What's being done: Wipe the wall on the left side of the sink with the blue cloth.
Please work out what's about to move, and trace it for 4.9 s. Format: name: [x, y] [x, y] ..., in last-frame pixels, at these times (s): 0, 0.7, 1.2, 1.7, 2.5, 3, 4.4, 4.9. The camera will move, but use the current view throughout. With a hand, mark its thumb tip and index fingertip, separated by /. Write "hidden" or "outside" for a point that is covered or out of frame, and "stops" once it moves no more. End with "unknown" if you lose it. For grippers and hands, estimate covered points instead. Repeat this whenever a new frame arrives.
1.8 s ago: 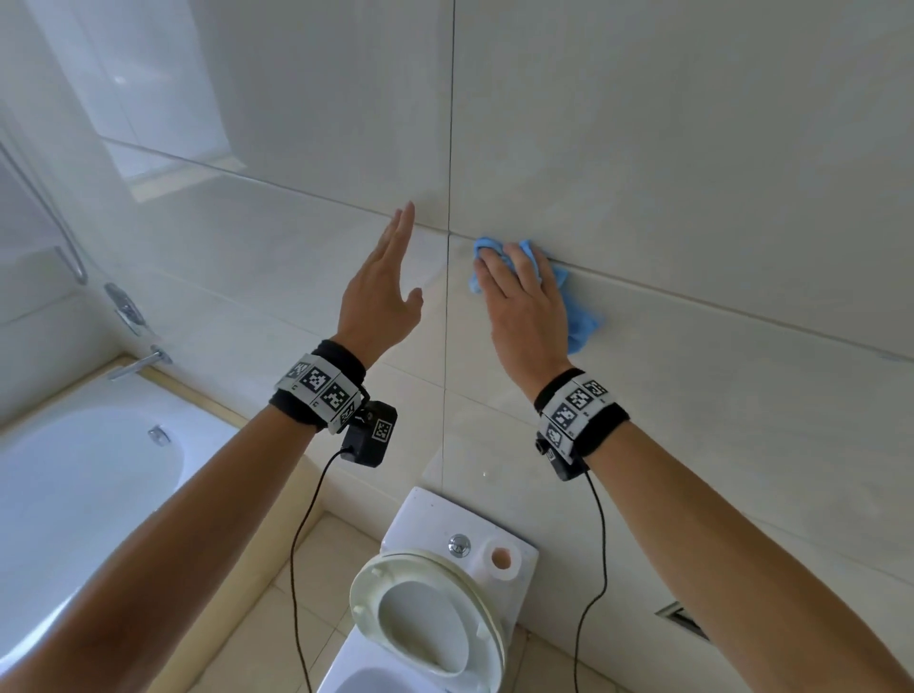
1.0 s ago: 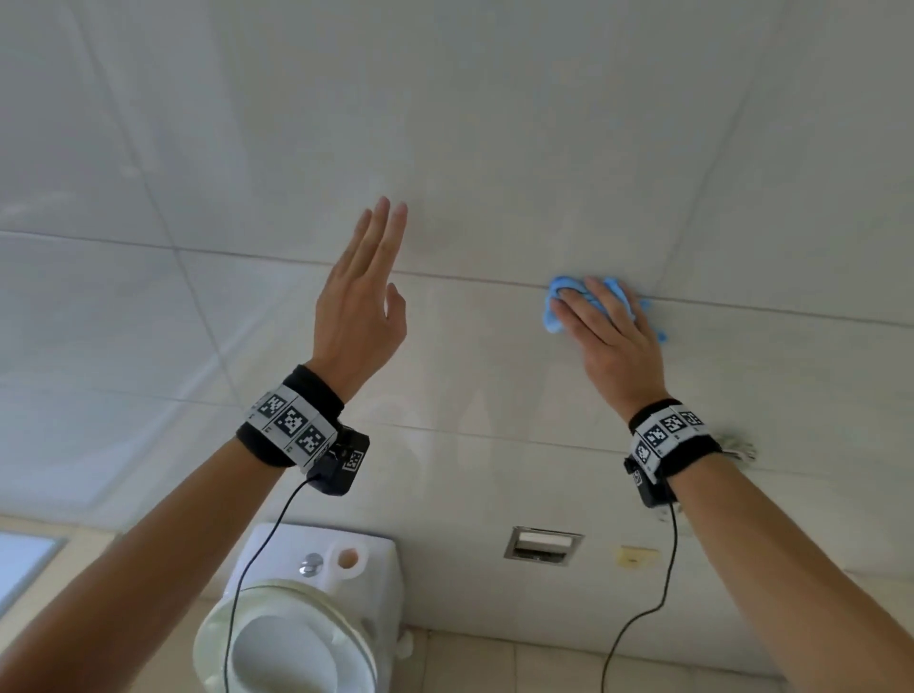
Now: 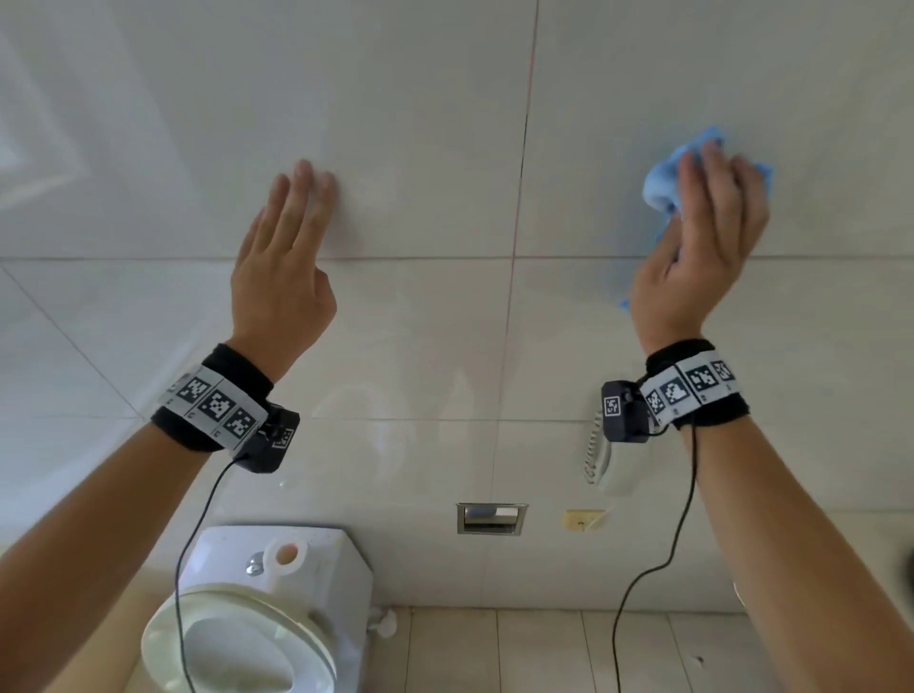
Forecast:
blue cloth: [693, 181] [564, 270] [324, 367] [430, 332] [529, 449] [516, 419] [632, 100] [487, 102]
left hand: [296, 269]/[316, 177] [251, 273]/[265, 174] [200, 253]/[228, 178] [349, 318]/[341, 260] [533, 426]/[527, 397] [518, 447]/[531, 387] outside [341, 43]/outside
right hand: [693, 212]/[700, 161] [539, 269]/[541, 236] [296, 384]/[272, 375] [450, 309]/[429, 289] [566, 404]/[523, 421] [545, 392]/[513, 399] [624, 146]/[625, 104] [479, 152]/[485, 104]

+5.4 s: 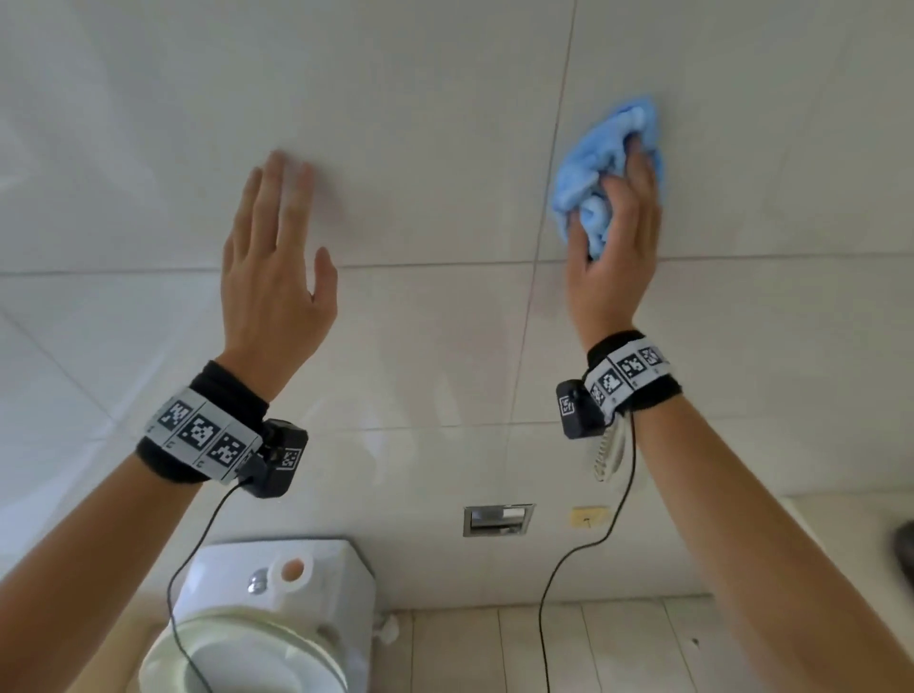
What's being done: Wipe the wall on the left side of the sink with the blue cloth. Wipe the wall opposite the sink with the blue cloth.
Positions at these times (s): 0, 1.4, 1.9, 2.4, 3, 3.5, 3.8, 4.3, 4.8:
blue cloth: [603, 171] [320, 252] [88, 342] hidden hidden hidden hidden hidden hidden
left hand: [312, 250]/[288, 167] [297, 341]/[195, 133] [59, 362]/outside unknown
right hand: [586, 210]/[605, 175] [259, 173]/[304, 156] [167, 303]/[134, 307] unknown

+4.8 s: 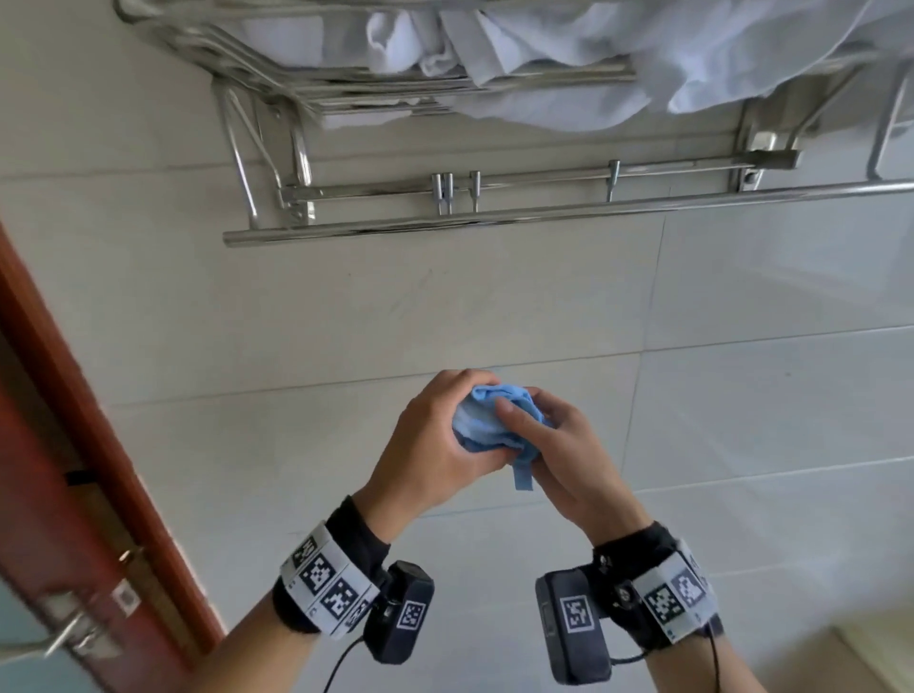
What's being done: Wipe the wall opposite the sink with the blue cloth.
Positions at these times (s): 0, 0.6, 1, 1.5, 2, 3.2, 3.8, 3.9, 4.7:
blue cloth: [497, 419] [288, 314] [289, 294] [454, 317] [439, 284] [410, 315] [240, 330] [232, 335] [495, 301]
left hand: [515, 453]/[501, 391] [298, 329]/[270, 302] [292, 307]/[273, 270] [445, 345]/[473, 319] [434, 310]/[440, 264] [403, 340]/[409, 296] [242, 355]/[227, 302] [234, 363]/[219, 308] [464, 333]/[488, 282]
right hand: [496, 401]/[490, 402] [492, 317]/[508, 268] [481, 261]/[530, 199] [514, 254]/[551, 201] [621, 254]/[618, 229] [595, 314]/[602, 319] [428, 287]/[447, 242] [426, 282]/[447, 241] [595, 294]/[607, 262]

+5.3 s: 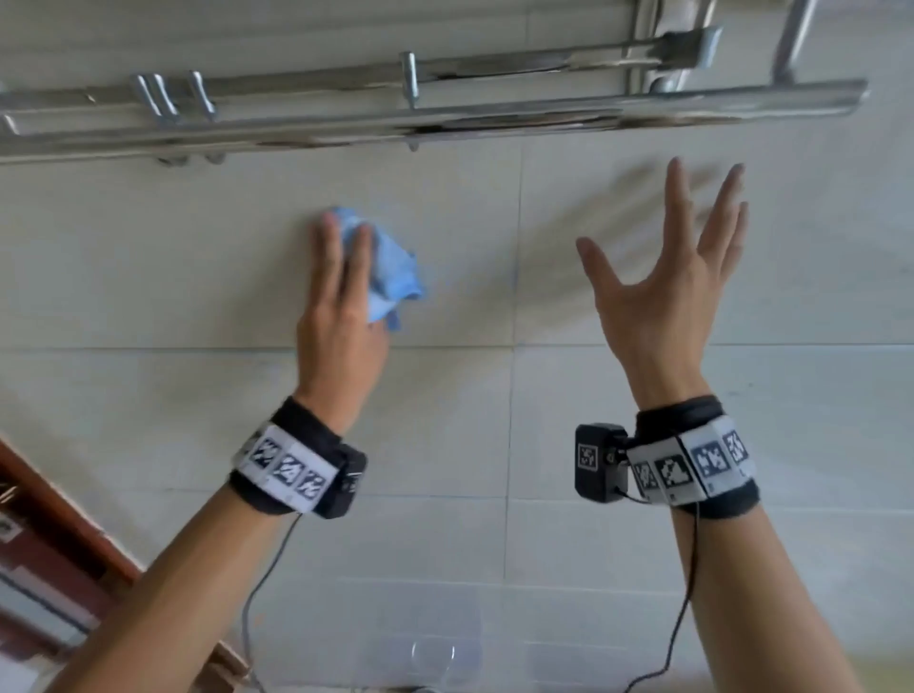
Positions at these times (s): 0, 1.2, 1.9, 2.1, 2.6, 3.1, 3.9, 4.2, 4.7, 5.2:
blue cloth: [376, 267] [496, 261] [769, 257] [780, 305] [905, 196] outside outside outside outside outside
left hand: [373, 304]/[360, 236] [482, 308]/[486, 228] [707, 292]/[772, 231] [721, 326]/[792, 280] [816, 240]/outside outside outside outside outside outside
right hand: [588, 241]/[681, 166] [739, 217]/[864, 97] outside outside outside outside outside outside outside outside

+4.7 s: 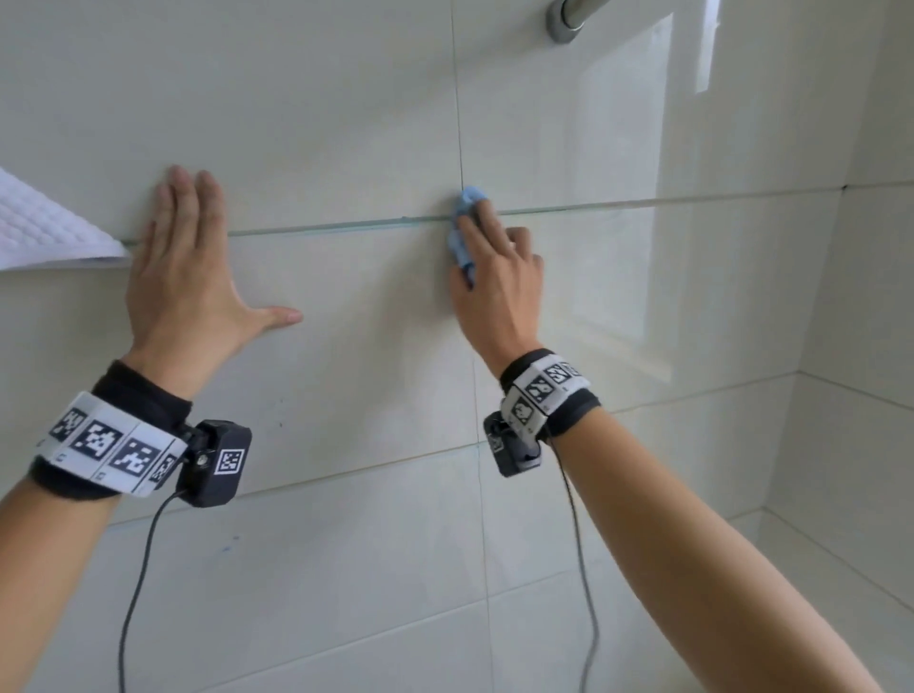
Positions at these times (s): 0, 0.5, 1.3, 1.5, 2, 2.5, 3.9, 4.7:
blue cloth: [467, 231] [423, 224] [376, 229] [264, 233] [418, 224] [271, 377] [119, 479] outside
left hand: [297, 314]/[190, 175] [274, 312]/[187, 178] [178, 324]/[98, 192] [168, 316]/[105, 190] [175, 319]/[115, 193] [41, 394]/[79, 305] outside outside
right hand: [466, 260]/[463, 227] [415, 261]/[417, 222] [378, 258]/[374, 223] [271, 271]/[265, 229] [409, 252]/[405, 227] [282, 399]/[256, 370] [142, 492]/[93, 478] outside

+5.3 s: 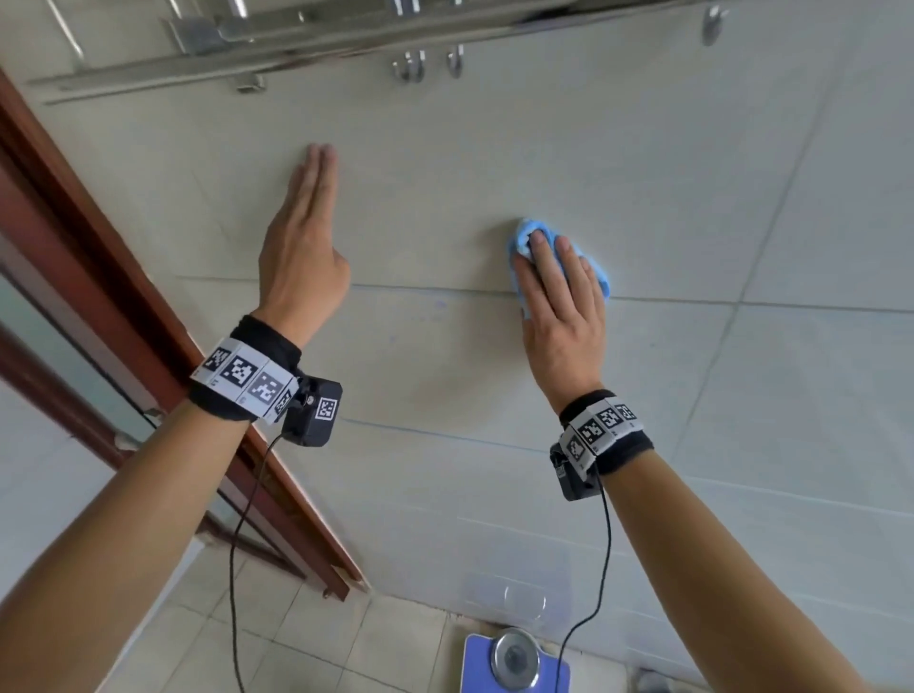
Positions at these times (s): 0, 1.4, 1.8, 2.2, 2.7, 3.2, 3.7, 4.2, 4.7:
blue cloth: [550, 260] [359, 243] [234, 170] [242, 247] [321, 299] [307, 298] [457, 310] [650, 304] [553, 304]
left hand: [307, 249]/[320, 153] [142, 262]/[148, 187] [133, 275]/[127, 200] [145, 305]/[141, 233] [163, 303]/[153, 236] [195, 306]/[177, 235] [260, 290]/[241, 217] [337, 297]/[328, 219] [325, 297]/[331, 216]
right hand: [552, 290]/[529, 251] [353, 272]/[357, 231] [241, 207]/[233, 154] [252, 273]/[227, 241] [329, 332]/[309, 292] [318, 336]/[297, 294] [464, 347]/[447, 303] [635, 335]/[663, 288] [535, 318]/[563, 291]

